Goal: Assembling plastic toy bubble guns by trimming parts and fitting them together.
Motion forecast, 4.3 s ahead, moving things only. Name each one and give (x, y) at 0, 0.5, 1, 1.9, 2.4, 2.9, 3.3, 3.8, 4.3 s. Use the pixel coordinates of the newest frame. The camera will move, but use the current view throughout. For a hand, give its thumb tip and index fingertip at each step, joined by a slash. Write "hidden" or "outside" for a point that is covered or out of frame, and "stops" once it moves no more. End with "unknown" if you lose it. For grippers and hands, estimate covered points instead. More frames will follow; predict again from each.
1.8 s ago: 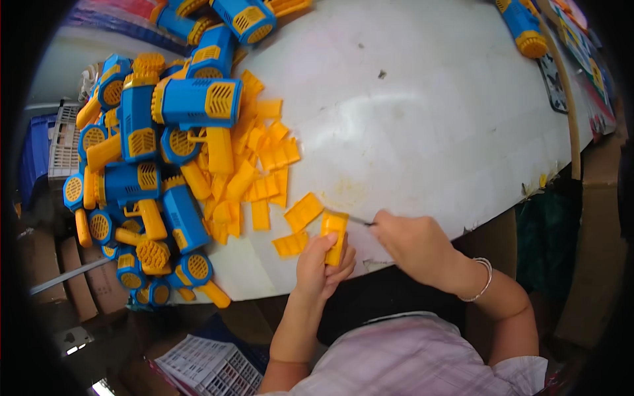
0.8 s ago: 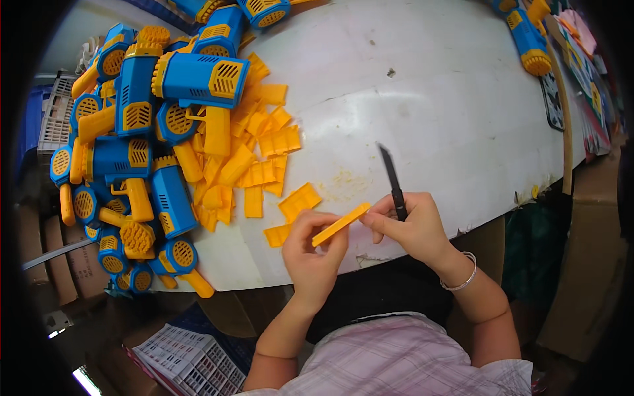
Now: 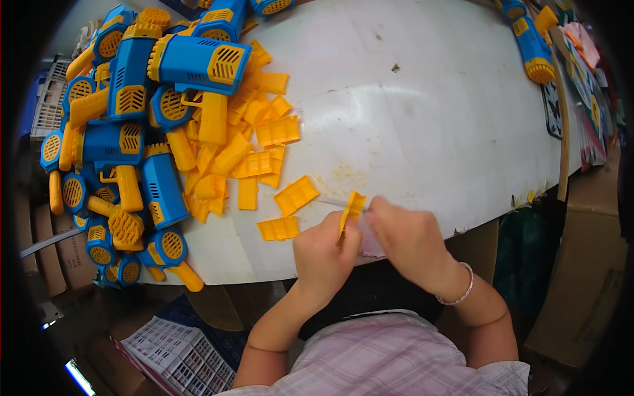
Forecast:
black craft knife: (357, 208) (368, 185) (372, 192) (358, 203) (344, 222) (347, 219) (380, 170) outside (365, 43)
yellow ribbed plastic cover: (350, 216) (346, 218) (342, 222) (334, 229) (333, 228) (335, 225) (334, 226) (277, 212) (300, 184)
blue and yellow bubble gun: (272, 5) (272, 5) (272, 5) (272, 5) (272, 5) (272, 5) (272, 5) (272, 5) (314, 18)
right hand: (377, 212)/(385, 213) (374, 212)/(385, 216) (377, 214)/(388, 217) (372, 220)/(382, 222) (366, 232)/(377, 229) (360, 232)/(376, 233) (381, 195)/(393, 201) (337, 10)/outside (354, 81)/(368, 69)

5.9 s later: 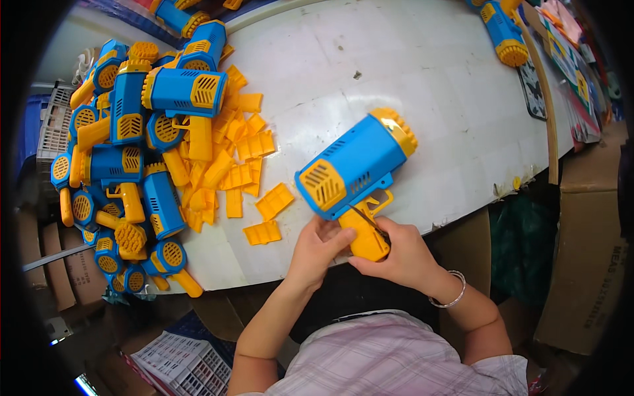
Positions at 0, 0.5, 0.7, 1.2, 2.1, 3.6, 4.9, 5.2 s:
black craft knife: (374, 226) (385, 241) (387, 235) (385, 229) (372, 202) (347, 219) (346, 192) (336, 226)
yellow ribbed plastic cover: (263, 233) (263, 233) (263, 233) (263, 233) (263, 233) (311, 230) (309, 238) (301, 238)
blue and yellow bubble gun: (355, 166) (344, 174) (349, 174) (347, 170) (204, 258) (192, 262) stops
left hand: (352, 230)/(345, 208) (358, 238)/(360, 216) (362, 240)/(364, 220) (357, 230)/(363, 217) (196, 290)/(186, 274) (318, 236)/(328, 245) (314, 238)/(320, 242) (308, 240)/(315, 245)
right hand: (356, 260)/(368, 232) (359, 259)/(368, 229) (361, 256)/(367, 228) (360, 252)/(366, 228) (381, 220)/(367, 204) (356, 230)/(362, 233) (350, 218)/(366, 223) (348, 224)/(362, 229)

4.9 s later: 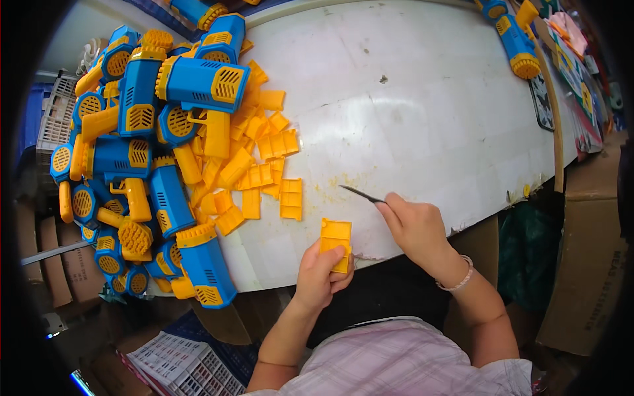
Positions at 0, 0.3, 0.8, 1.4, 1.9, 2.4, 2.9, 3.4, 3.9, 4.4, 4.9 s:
black craft knife: (371, 198) (360, 233) (356, 228) (349, 237) (361, 215) (367, 209) (356, 226) (350, 230) (389, 191) (381, 182) (376, 190)
yellow ribbed plastic cover: (336, 245) (328, 245) (331, 236) (334, 238) (333, 240) (331, 244) (329, 239) (336, 236) (344, 241) (346, 224) (346, 209)
left hand: (339, 244)/(344, 248) (333, 246)/(340, 252) (331, 241)/(336, 257) (329, 238)/(333, 256) (330, 241)/(336, 258) (328, 240)/(334, 252) (328, 241)/(334, 255) (328, 239)/(332, 255) (343, 243)/(355, 245) (340, 216)/(341, 216) (349, 213)/(353, 210)
right hand: (375, 225)/(390, 230) (373, 231)/(386, 235) (370, 232)/(386, 235) (369, 238)/(385, 239) (367, 235)/(384, 237) (371, 227)/(388, 231) (373, 226)/(389, 229) (374, 230)/(389, 233) (363, 218)/(365, 216) (360, 215)/(361, 202) (364, 215)/(368, 215)

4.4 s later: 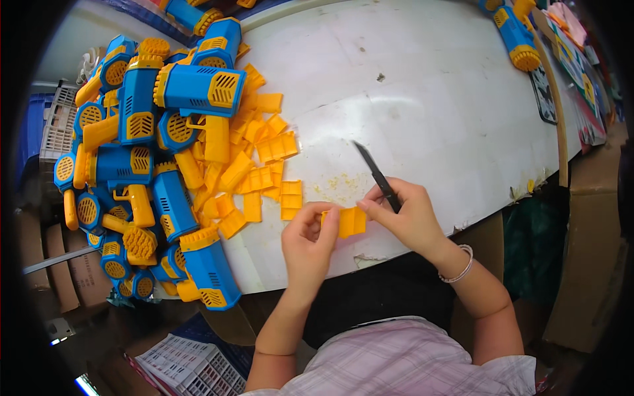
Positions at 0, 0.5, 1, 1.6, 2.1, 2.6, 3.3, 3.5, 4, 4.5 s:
black craft knife: (380, 179) (375, 188) (360, 207) (351, 219) (359, 209) (366, 193) (363, 196) (368, 193) (375, 187) (359, 209)
yellow ribbed plastic cover: (345, 222) (345, 207) (348, 226) (350, 224) (345, 226) (343, 224) (341, 225) stops
left hand: (339, 214)/(340, 215) (349, 211)/(353, 208) (350, 230)/(349, 227) (348, 228)/(347, 229) (344, 230)/(343, 229) (342, 226)/(340, 228) (341, 225)/(338, 233) (343, 227)/(341, 232) (344, 224)/(341, 228) (344, 226)/(343, 237)
right hand: (360, 212)/(360, 200) (364, 213)/(368, 213) (375, 209)/(387, 213) (370, 230)/(384, 230) (373, 222)/(386, 224) (368, 222)/(381, 223) (366, 227)/(381, 227) (373, 220)/(387, 222) (378, 212)/(392, 214) (376, 214)/(391, 216)

